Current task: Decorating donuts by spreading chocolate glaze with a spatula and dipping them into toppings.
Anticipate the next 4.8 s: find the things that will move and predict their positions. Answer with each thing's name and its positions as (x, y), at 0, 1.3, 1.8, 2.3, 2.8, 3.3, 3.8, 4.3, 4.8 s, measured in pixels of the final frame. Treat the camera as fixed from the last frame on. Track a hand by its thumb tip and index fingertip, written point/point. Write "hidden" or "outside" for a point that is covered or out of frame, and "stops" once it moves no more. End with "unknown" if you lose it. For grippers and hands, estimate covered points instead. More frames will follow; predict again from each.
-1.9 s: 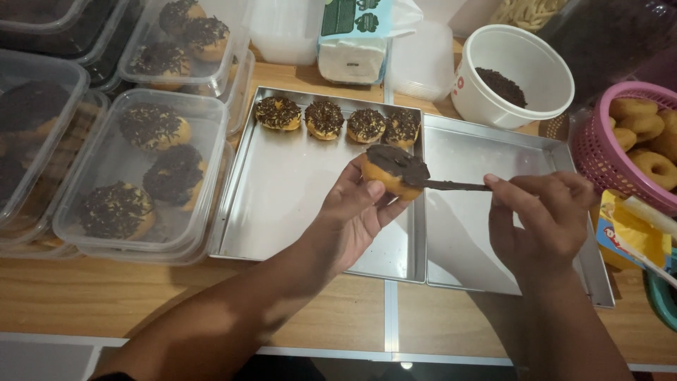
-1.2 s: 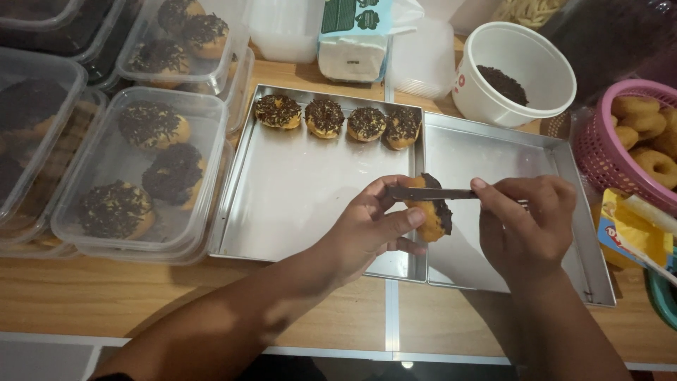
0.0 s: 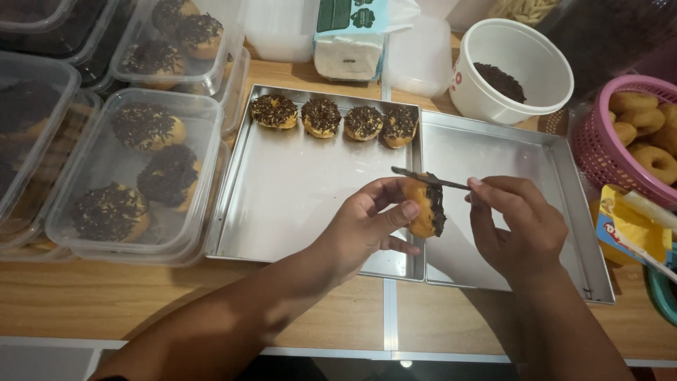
chocolate-glazed donut: (423, 205) (403, 186) (425, 203) (428, 202) (431, 207) (421, 197) (414, 191) (415, 190) (422, 199)
chocolate-coated spreading knife: (453, 184) (489, 188) (485, 184) (467, 180) (455, 195) (461, 204) (480, 200) (481, 182) (450, 199)
left hand: (413, 206)/(417, 189) (383, 202)/(394, 161) (415, 221)/(418, 179) (422, 224)/(420, 178) (429, 238)/(424, 183) (418, 233)/(411, 177) (411, 228)/(403, 170) (414, 217)/(404, 171) (424, 227)/(412, 178)
right hand: (475, 188)/(475, 185) (531, 179)/(524, 189) (499, 197)/(496, 185) (492, 183)/(491, 181) (492, 187)/(482, 187) (499, 188)/(489, 198) (520, 185)/(508, 197) (505, 198)/(497, 184) (474, 211)/(476, 207)

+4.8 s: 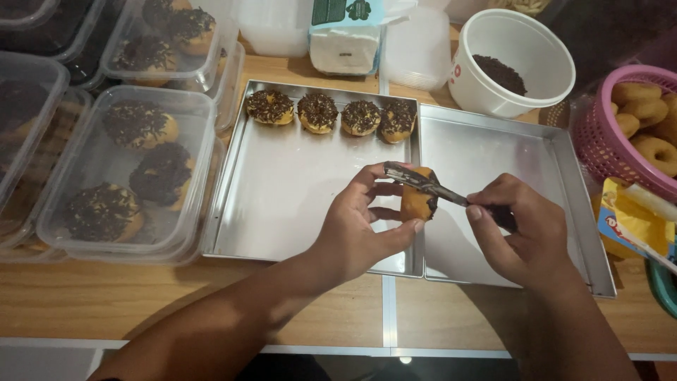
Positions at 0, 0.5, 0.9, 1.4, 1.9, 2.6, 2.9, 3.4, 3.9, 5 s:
chocolate-glazed donut: (419, 196) (416, 190) (410, 186) (397, 176) (404, 182) (400, 181) (402, 183) (408, 188) (401, 180) (393, 177)
chocolate-coated spreading knife: (449, 195) (456, 196) (462, 195) (474, 195) (482, 171) (484, 189) (476, 177) (484, 161) (464, 172) (507, 165)
left hand: (421, 224)/(410, 174) (414, 222)/(405, 167) (406, 214)/(398, 163) (387, 203)/(383, 150) (386, 202)/(394, 154) (379, 202)/(390, 152) (383, 201)/(394, 153) (386, 205)/(395, 167) (395, 201)/(384, 170) (369, 180)/(399, 162)
right hand: (472, 207)/(475, 203) (479, 205)/(485, 207) (485, 205)/(494, 207) (503, 201)/(509, 208) (511, 186)/(507, 175) (527, 180)/(516, 197) (504, 182)/(514, 181) (495, 171)/(511, 171) (480, 191)/(494, 202) (496, 191)/(522, 186)

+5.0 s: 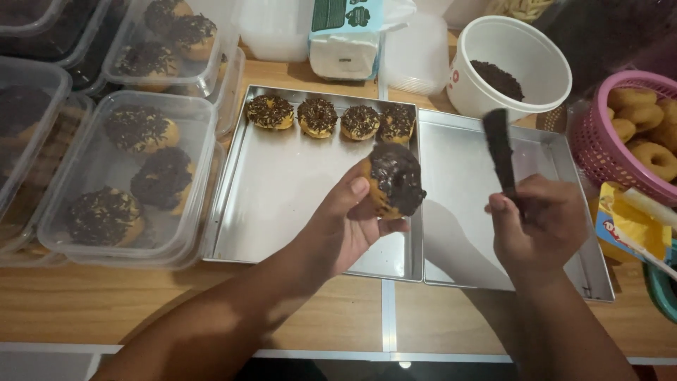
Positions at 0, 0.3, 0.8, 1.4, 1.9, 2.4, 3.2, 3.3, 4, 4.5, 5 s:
chocolate-coated spreading knife: (505, 169) (525, 155) (505, 157) (465, 167) (505, 157) (473, 174) (460, 197) (461, 191) (462, 197) (454, 204) (455, 204)
left hand: (369, 184)/(398, 166) (377, 184)/(402, 164) (381, 183)/(401, 161) (380, 183)/(394, 159) (373, 181)/(389, 158) (376, 187)/(389, 155) (393, 203)/(395, 154) (396, 202)/(394, 155) (372, 184)/(394, 167) (371, 179)/(392, 162) (358, 177)/(398, 159)
right hand: (494, 195)/(520, 189) (517, 196)/(509, 189) (504, 185)/(480, 191) (487, 189)/(473, 172) (522, 189)/(515, 174) (491, 192)/(500, 191) (482, 207)/(480, 199) (482, 203)/(478, 191) (483, 208)/(482, 195) (471, 212)/(475, 198) (478, 209)/(486, 195)

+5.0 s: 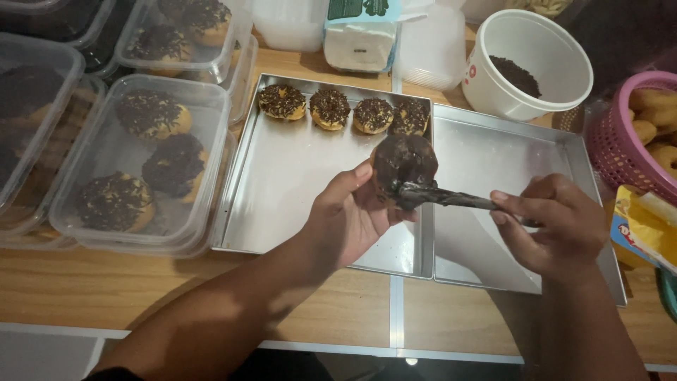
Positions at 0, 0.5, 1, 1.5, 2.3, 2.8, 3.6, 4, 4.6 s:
chocolate-glazed donut: (404, 170) (411, 190) (413, 190) (408, 187) (408, 189) (398, 183) (394, 169) (396, 164) (397, 158)
chocolate-coated spreading knife: (469, 201) (468, 206) (467, 208) (477, 188) (481, 182) (470, 191) (471, 190) (468, 186) (470, 183)
left hand: (372, 171)/(413, 154) (380, 183)/(430, 169) (381, 187)/(418, 174) (377, 188)/(414, 165) (381, 202)/(412, 163) (367, 177)/(415, 163) (364, 165)/(406, 153) (369, 163)/(400, 140) (385, 173)/(377, 145)
right hand: (492, 207)/(501, 193) (491, 211)/(500, 196) (489, 213)/(499, 203) (501, 193)/(509, 187) (504, 196)/(508, 187) (493, 204)/(496, 191) (494, 203)/(496, 191) (491, 199)/(489, 187) (491, 195)/(489, 186)

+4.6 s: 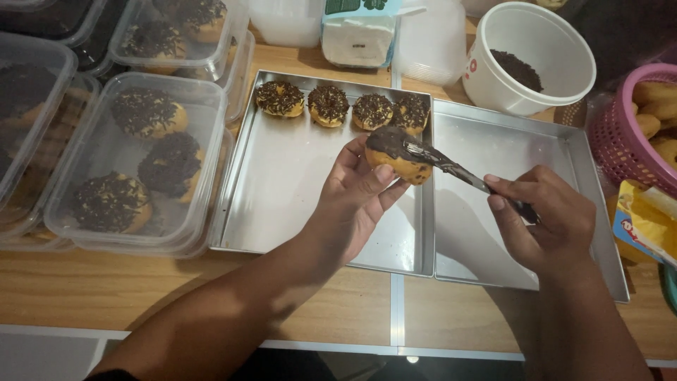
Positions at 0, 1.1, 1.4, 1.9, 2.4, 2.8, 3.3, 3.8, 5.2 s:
chocolate-glazed donut: (398, 156) (385, 149) (402, 162) (402, 159) (407, 175) (415, 183) (411, 180) (406, 184) (406, 185)
chocolate-coated spreading knife: (472, 180) (486, 164) (472, 184) (476, 191) (500, 179) (497, 181) (561, 117) (664, 118) outside
left hand: (386, 171)/(377, 142) (363, 156)/(377, 144) (389, 176)/(387, 144) (372, 157)/(411, 141) (372, 175)/(415, 143) (381, 183)/(426, 151) (379, 178)/(422, 153) (376, 182)/(412, 163) (384, 190)/(414, 162)
right hand: (494, 192)/(492, 183) (515, 171)/(516, 185) (496, 182)/(492, 193) (497, 205)/(500, 193) (524, 191)/(531, 181) (521, 192)/(527, 182) (570, 164)/(547, 168) (669, 149)/(652, 150) outside

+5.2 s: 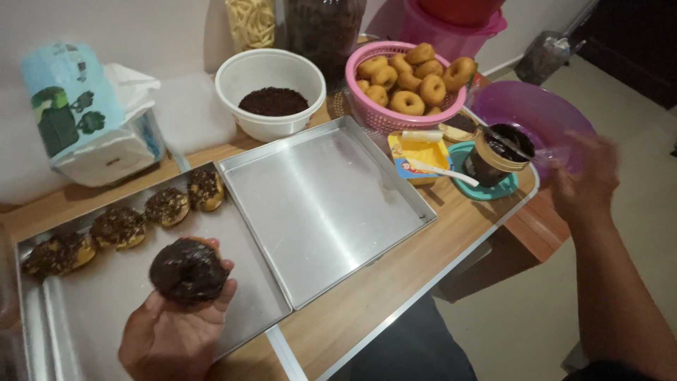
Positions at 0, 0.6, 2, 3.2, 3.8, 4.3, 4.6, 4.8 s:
chocolate-glazed donut: (189, 272) (247, 278) (296, 122) (245, 98) (244, 93) (248, 101) (251, 75) (282, 48)
left hand: (156, 300)/(195, 244) (211, 290)/(247, 253) (271, 280)/(281, 297) (298, 292)/(309, 310) (298, 296)/(309, 310) (294, 298)/(305, 308) (290, 299)/(300, 314) (292, 303)/(301, 318)
right hand: (557, 158)/(568, 137) (333, 259)/(322, 226) (309, 129)/(298, 105) (241, 109)/(250, 107) (241, 105)/(241, 99) (249, 114)/(251, 109) (256, 83)/(251, 63) (298, 40)/(282, 40)

